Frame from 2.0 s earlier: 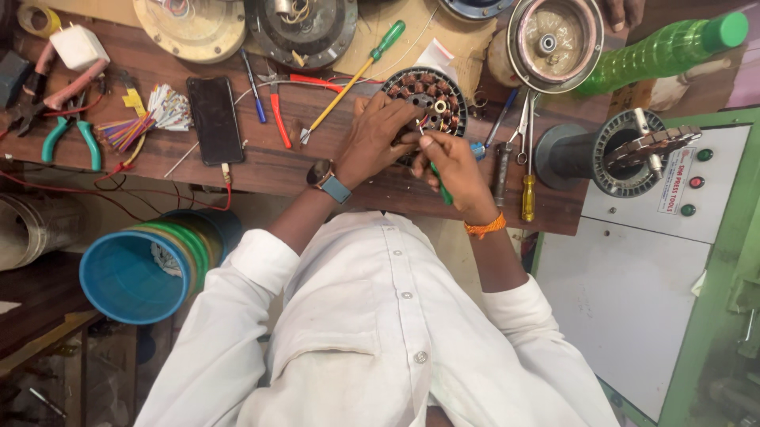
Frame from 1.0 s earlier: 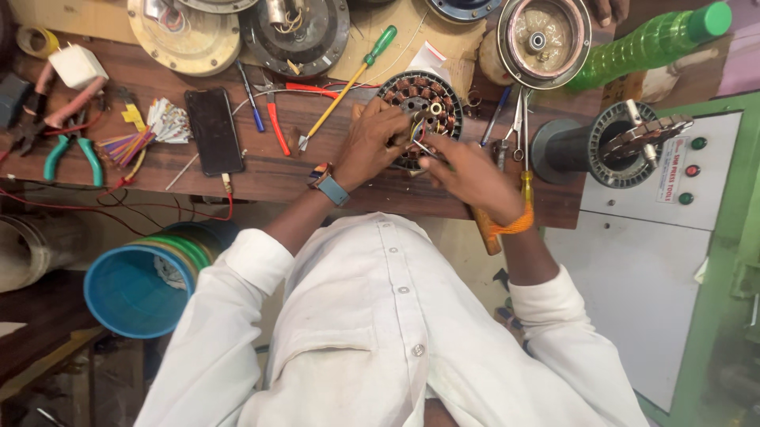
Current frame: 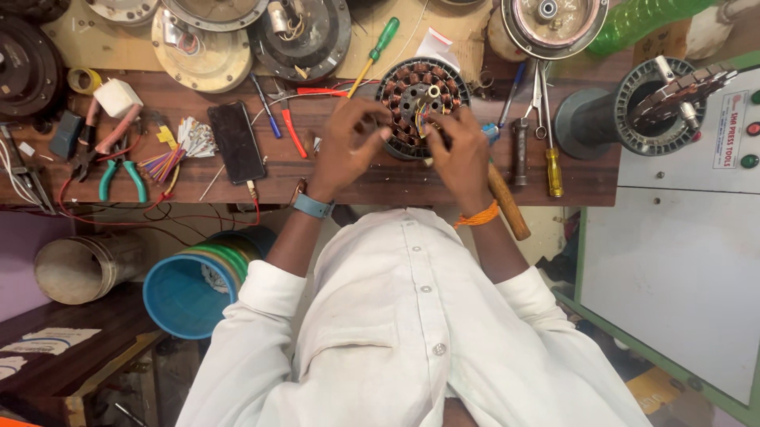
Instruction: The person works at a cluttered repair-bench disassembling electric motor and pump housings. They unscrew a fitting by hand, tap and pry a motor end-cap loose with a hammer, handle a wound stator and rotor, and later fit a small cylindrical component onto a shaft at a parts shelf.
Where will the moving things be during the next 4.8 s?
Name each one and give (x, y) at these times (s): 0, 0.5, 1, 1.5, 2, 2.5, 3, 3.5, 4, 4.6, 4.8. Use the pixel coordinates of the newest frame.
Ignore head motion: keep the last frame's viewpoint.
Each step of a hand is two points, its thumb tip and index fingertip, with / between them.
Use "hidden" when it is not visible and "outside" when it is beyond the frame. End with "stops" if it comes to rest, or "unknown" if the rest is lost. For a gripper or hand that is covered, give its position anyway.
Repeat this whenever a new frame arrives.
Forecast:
left hand: (395, 138)/(389, 108) (416, 163)/(413, 121) (418, 154)/(432, 108) (418, 159)/(425, 119) (413, 159)/(423, 118) (416, 161)/(423, 125) (413, 146)/(419, 101) (419, 146)/(424, 104) (421, 148)/(423, 116) (418, 150)/(430, 107) (421, 150)/(429, 116)
right hand: (426, 129)/(434, 114) (424, 128)/(435, 122) (430, 125)/(436, 114) (434, 131)/(439, 129) (425, 131)/(436, 128) (428, 139)/(439, 136) (419, 125)/(429, 110) (431, 118)/(436, 109) (427, 124)/(428, 116) (435, 124)/(435, 120) (434, 131)/(436, 124)

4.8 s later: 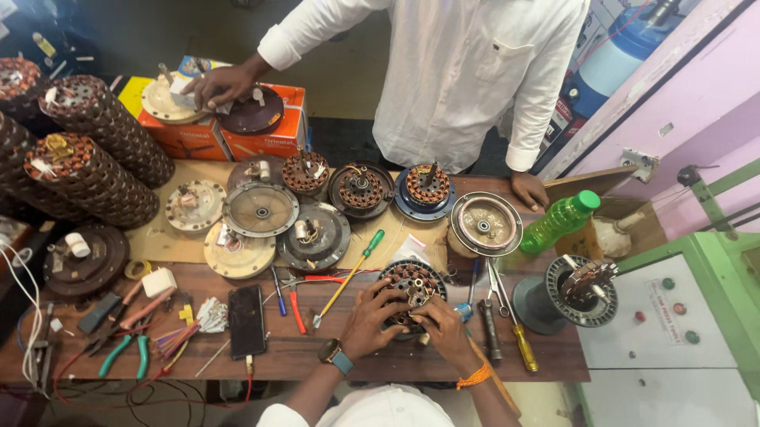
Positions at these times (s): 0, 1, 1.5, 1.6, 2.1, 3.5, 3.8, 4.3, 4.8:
copper-wound fan stator with lead wires: (411, 294) (415, 298) (412, 295) (411, 294) (418, 303) outside outside outside outside
steel motor shaft: (418, 283) (426, 293) (423, 293) (423, 292) (406, 290) outside outside outside outside
left hand: (407, 331)/(412, 303) (407, 345)/(413, 311) (413, 337)/(411, 302) (411, 329)/(407, 296) (417, 296)/(414, 290) outside outside outside outside
right hand: (417, 315)/(418, 310) (415, 327)/(419, 315) (438, 375)/(439, 365) (456, 387)/(453, 375) (501, 332)/(486, 328) outside outside outside outside

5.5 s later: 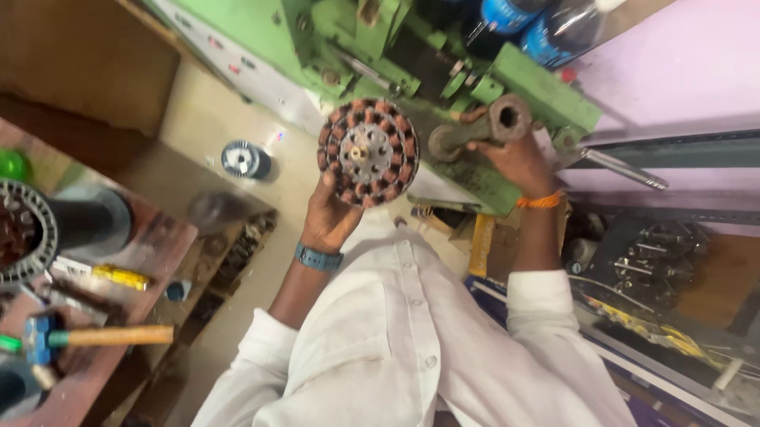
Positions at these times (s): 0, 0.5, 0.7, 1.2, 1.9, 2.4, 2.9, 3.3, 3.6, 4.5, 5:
copper-wound fan stator with lead wires: (368, 152) (524, 183) (567, 156) (575, 79) (506, 111) (502, 113) (524, 83) (524, 83) (524, 83) (524, 83) (493, 106)
blue-headed hammer with wooden handle: (83, 338) (83, 338) (83, 338) (83, 338) (83, 338) (83, 338) (83, 338) (83, 338) (69, 335) (461, 337) (624, 119)
steel motor shaft: (359, 152) (537, 202) (591, 169) (606, 73) (518, 109) (513, 109) hidden hidden hidden hidden (498, 112)
left hand: (330, 173)/(350, 147) (496, 224)/(492, 119) (547, 198)/(543, 82) (526, 85)/(518, 27) (467, 120)/(471, 102) (468, 113)/(463, 81) (376, 184)/(370, 171) (123, 329)/(105, 354) (102, 324)/(118, 325) (311, 281)/(317, 270) (503, 179)/(470, 57)
right hand: (467, 147)/(482, 113) (590, 204)/(579, 147) (645, 144)/(607, 108) (647, 63)/(592, 52) (555, 88)/(544, 106) (564, 88)/(537, 76) (434, 194)/(427, 197) (319, 223)/(314, 226) (209, 274)/(212, 275) (444, 348)/(554, 304) (596, 141)/(714, 66)

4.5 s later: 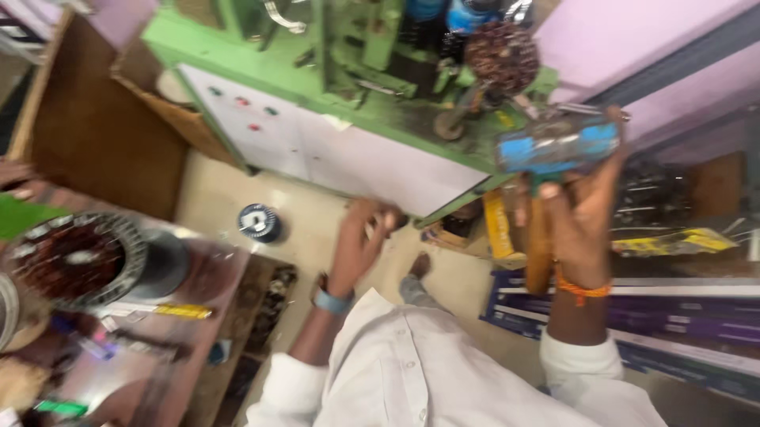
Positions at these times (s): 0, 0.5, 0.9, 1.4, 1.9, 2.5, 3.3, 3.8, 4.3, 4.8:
copper-wound fan stator with lead wires: (502, 56) (489, 78) (497, 89) (502, 97) (503, 95) (509, 94) (509, 96) (509, 97) (508, 98) (502, 95)
blue-headed hammer with wooden handle: (551, 172) outside (581, 8) outside (590, 25) outside (543, 29) (550, 28) (537, 36) (537, 36)
left hand: (396, 218)/(397, 213) (522, 109)/(473, 23) (522, 108)/(479, 29) (524, 112)/(484, 33) (522, 111)/(488, 32) (520, 116)/(490, 31) (519, 124)/(494, 34) (516, 122)/(494, 32) (513, 117)/(491, 35) (515, 118)/(487, 37)
right hand: (542, 183)/(609, 122) (586, 26)/outside (585, 43)/outside (590, 32)/outside (591, 54)/outside (598, 54)/(609, 8) (552, 52)/outside (562, 55)/(585, 1) (548, 55)/outside (544, 57)/outside

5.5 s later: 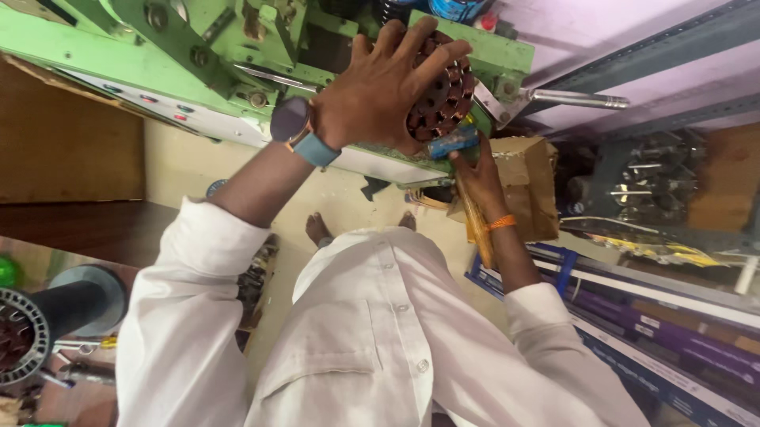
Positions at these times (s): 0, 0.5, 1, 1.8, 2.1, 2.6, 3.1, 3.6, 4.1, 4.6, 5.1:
copper-wound fan stator with lead wires: (430, 89) outside (410, 67) (418, 82) (552, 103) (421, 84) (413, 87) (415, 81) (419, 82) (421, 82) (413, 82)
blue-headed hammer with wooden handle: (462, 176) (462, 172) (462, 172) (462, 172) (462, 172) (462, 172) (462, 172) (455, 147) (516, 172) (541, 2) (465, 77)
left hand: (411, 158)/(463, 45) (320, 16)/outside (326, 59)/(374, 35) (310, 60)/(329, 71) (381, 126)/(371, 83) (382, 120)/(377, 71) (381, 123)/(353, 87) (427, 138)/(404, 27) (437, 149)/(385, 28) (440, 149)/(391, 29) (445, 149)/(396, 31)
right hand: (449, 148)/(474, 118) (474, 107)/(467, 81) (445, 45)/(434, 19) (468, 83)/(446, 75) (588, 84)/(555, 75) (472, 75)/(455, 67) (483, 87)/(467, 66) (436, 158)/(471, 117) (499, 162)/(565, 108) (506, 51)/outside (475, 86)/(474, 8)

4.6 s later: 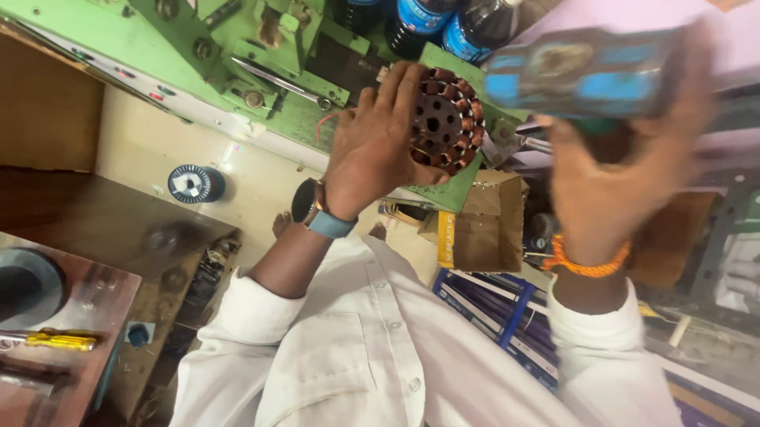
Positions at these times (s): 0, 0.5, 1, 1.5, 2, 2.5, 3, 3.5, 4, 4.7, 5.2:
copper-wound fan stator with lead wires: (435, 121) (427, 120) (433, 124) (438, 123) (431, 117) (427, 125) (427, 125) (422, 122) (438, 119) (371, 136) (398, 111)
blue-headed hammer with wooden handle: (588, 95) (489, 134) (506, 131) (516, 122) (483, 133) (499, 233) (441, 200) (451, 184) (459, 187) (442, 169) (442, 169)
steel motor shaft: hidden hidden hidden hidden hidden hidden hidden hidden hidden (448, 129) (483, 191)
left hand: (439, 184)/(412, 63) (445, 186)/(418, 66) (447, 184)/(425, 71) (447, 182)/(426, 70) (444, 178)/(424, 69) (359, 187)/(330, 96) (344, 172)/(327, 117) (407, 132)/(372, 95) (396, 93)/(374, 71) (347, 142)/(319, 96) (380, 121)/(337, 73)
right hand: (526, 114)/(661, 41) (487, 136)/(504, 68) (485, 134)/(495, 74) (481, 128)/(516, 73) (468, 130)/(486, 57) (485, 242)/(514, 195) (427, 195)/(455, 167) (435, 159)/(455, 144) (437, 153)/(439, 144) (436, 125)/(446, 105) (482, 193)/(486, 181)

